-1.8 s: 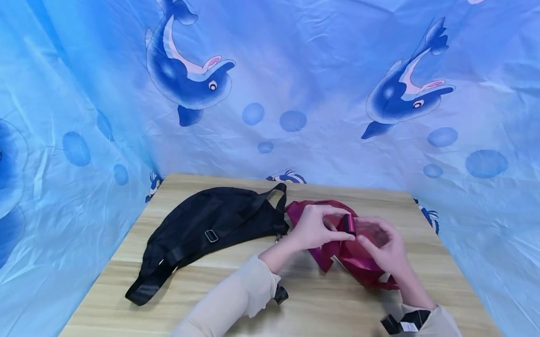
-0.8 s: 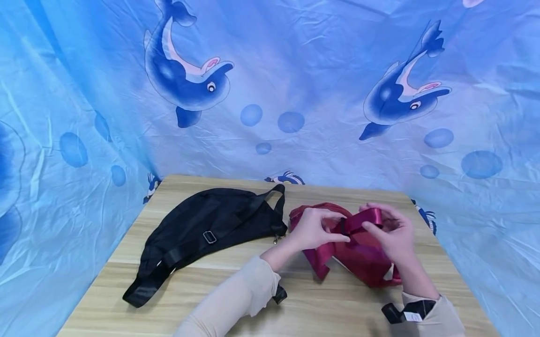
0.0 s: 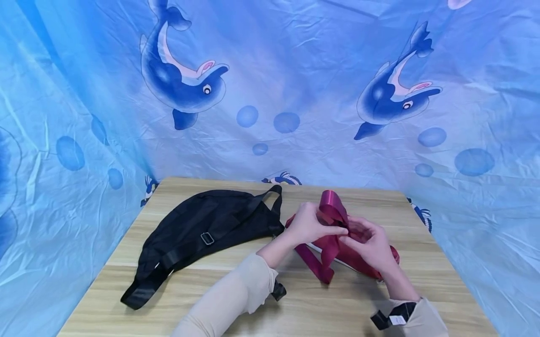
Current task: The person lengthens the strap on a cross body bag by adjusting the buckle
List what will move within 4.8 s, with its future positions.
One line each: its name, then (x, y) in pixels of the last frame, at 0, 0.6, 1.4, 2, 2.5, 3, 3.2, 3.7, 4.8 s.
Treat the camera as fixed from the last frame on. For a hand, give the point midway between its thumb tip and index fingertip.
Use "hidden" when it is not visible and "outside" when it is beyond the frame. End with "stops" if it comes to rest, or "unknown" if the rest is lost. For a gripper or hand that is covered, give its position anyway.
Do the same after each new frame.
right hand: (342, 227) (344, 229) (342, 230) (340, 234) (348, 225) (357, 216) (348, 217) (343, 224) (337, 236)

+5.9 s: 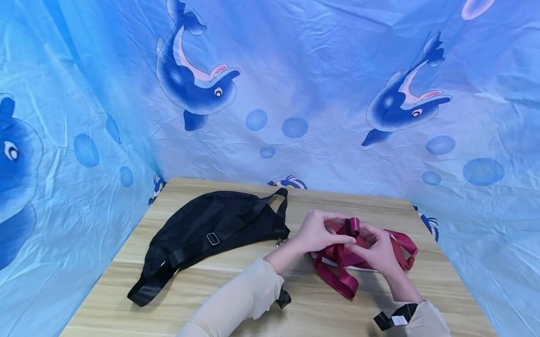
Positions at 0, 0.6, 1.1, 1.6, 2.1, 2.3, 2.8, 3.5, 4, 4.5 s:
right hand: (345, 238) (352, 228) (358, 224) (357, 213) (347, 231) (344, 234) (345, 234) (343, 239) (343, 237) (347, 235)

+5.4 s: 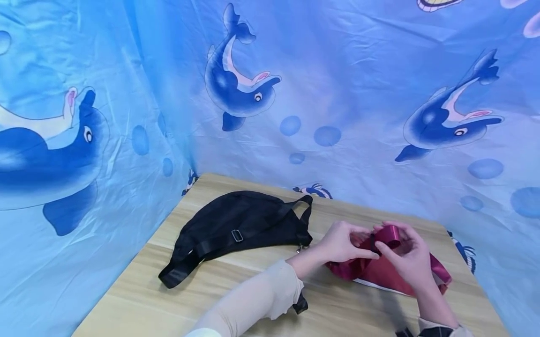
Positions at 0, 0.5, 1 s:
right hand: (380, 234) (373, 247) (369, 256)

